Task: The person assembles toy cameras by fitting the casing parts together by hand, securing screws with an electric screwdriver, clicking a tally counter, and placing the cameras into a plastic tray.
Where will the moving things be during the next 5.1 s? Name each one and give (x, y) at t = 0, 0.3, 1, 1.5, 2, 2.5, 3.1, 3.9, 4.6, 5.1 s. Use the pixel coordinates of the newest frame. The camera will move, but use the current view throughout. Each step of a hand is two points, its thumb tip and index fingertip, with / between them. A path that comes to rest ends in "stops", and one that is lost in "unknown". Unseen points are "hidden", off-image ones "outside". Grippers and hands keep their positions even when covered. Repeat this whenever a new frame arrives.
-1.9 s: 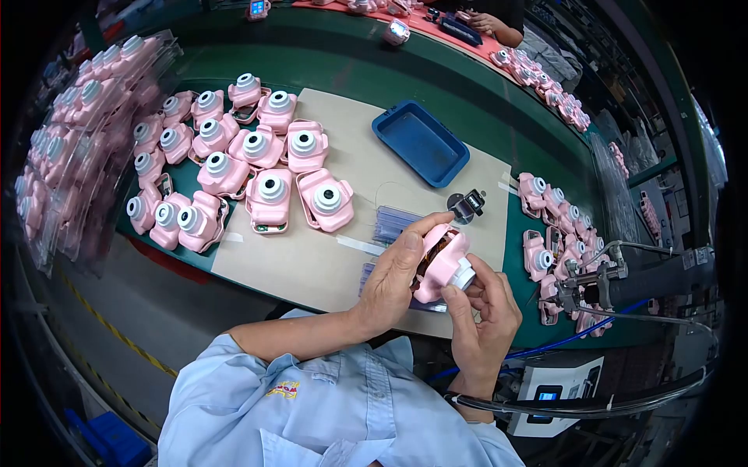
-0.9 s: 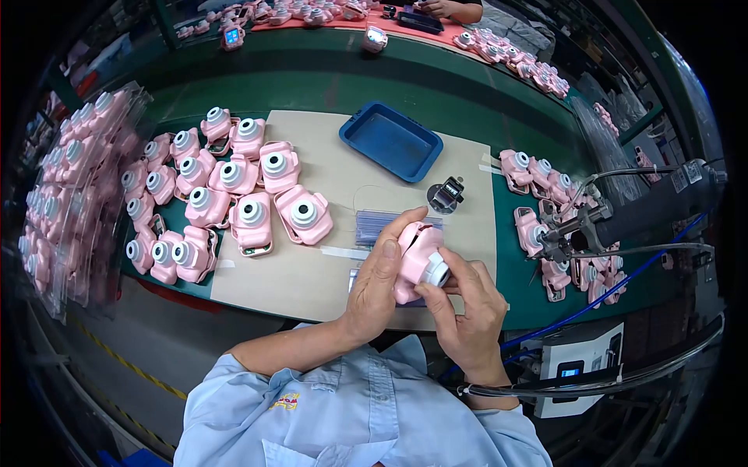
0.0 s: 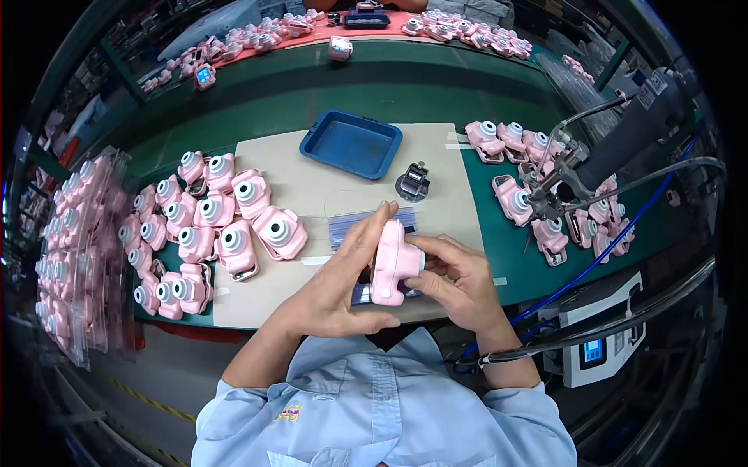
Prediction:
pink toy camera: (394, 263) (387, 258) (371, 252) (371, 252) (371, 252) (371, 252) (371, 252) (371, 252) (371, 252) (374, 261)
dark electric screwdriver: (616, 146) (616, 146) (616, 146) (616, 146) (616, 146) (616, 146) (626, 131) (531, 101) (474, 113) (466, 124)
blue plastic tray: (351, 144) (351, 144) (351, 144) (351, 144) (351, 144) (351, 144) (351, 144) (352, 142) (343, 171) (343, 171)
left hand: (400, 312)/(395, 206) (397, 301)/(402, 209) (489, 379)/(512, 347) (518, 400)/(545, 382) (526, 386)/(532, 404) (520, 401)/(529, 418) (407, 348)/(426, 320) (333, 168)/(334, 149) (367, 244)/(359, 201) (373, 236)/(377, 220)
right hand: (408, 278)/(407, 246) (437, 264)/(434, 243) (564, 290)/(568, 284) (492, 412)/(502, 396) outside/(335, 466) outside (652, 147)/(649, 121) (525, 46)/(530, 18) (455, 49)/(471, 18) (470, 49)/(479, 15)

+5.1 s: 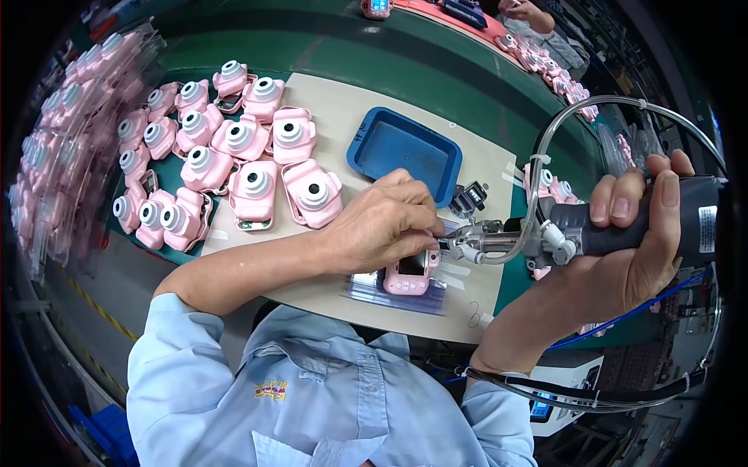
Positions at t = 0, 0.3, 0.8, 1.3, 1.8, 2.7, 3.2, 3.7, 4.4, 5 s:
dark electric screwdriver: (614, 226) (619, 237) (619, 244) (611, 222) (601, 209) (643, 287) (611, 312) (593, 305) (622, 355) (526, 352)
left hand: (425, 245)/(436, 231) (424, 244)/(431, 238) (431, 250)/(433, 238) (402, 298)/(427, 221) (396, 298)/(422, 227) (396, 295)/(425, 231) (399, 295)/(425, 229) (400, 295)/(427, 230) (385, 310)/(430, 235) (379, 294)/(426, 233)
right hand: (662, 185)/(663, 143) (672, 201)/(668, 149) (669, 212)/(669, 155) (643, 164)/(649, 143) (627, 150)/(637, 130) (677, 219)/(686, 192) (647, 252)/(662, 217) (623, 253)/(642, 219) (693, 268)/(708, 226) (583, 254)/(642, 177)

